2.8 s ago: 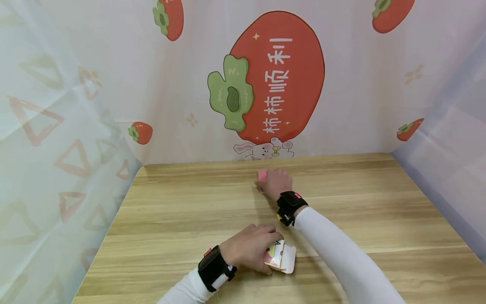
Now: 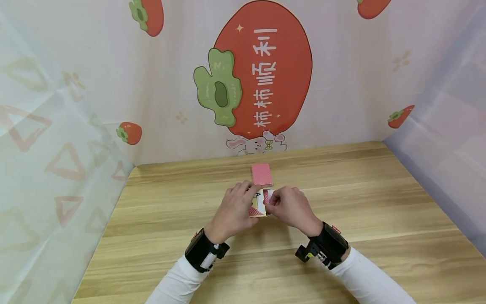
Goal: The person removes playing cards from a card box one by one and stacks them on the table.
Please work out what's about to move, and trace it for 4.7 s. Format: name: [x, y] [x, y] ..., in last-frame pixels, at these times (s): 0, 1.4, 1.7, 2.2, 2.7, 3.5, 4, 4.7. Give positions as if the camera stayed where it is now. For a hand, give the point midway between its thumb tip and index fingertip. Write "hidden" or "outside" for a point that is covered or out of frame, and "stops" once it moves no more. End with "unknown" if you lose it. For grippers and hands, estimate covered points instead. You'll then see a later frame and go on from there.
white and yellow playing card box: [257, 203] [253, 206] [253, 205] [257, 202] [263, 213] [267, 232] stops
pink-backed playing card: [267, 198] [273, 205] [277, 203] [300, 187] [290, 170] [266, 165] [258, 171] [256, 172]
left hand: [256, 204] [253, 208] [253, 207] [254, 206] [259, 218] [263, 236] [262, 238] [261, 240]
right hand: [266, 210] [271, 213] [277, 211] [299, 194] [287, 178] [264, 175] [257, 177] [254, 177]

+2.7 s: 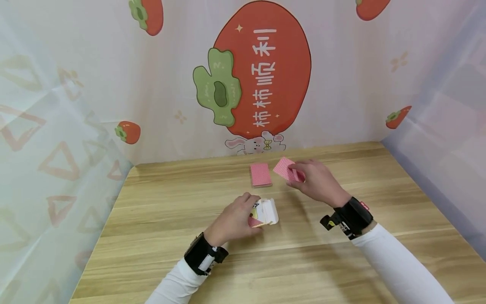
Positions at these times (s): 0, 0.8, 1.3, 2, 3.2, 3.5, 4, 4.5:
white and yellow playing card box: [262, 213] [266, 231] stops
pink-backed playing card: [289, 170] [265, 164] [257, 171] stops
left hand: [258, 217] [262, 236] [261, 238] stops
right hand: [285, 177] [263, 175] [256, 177] [253, 177] stops

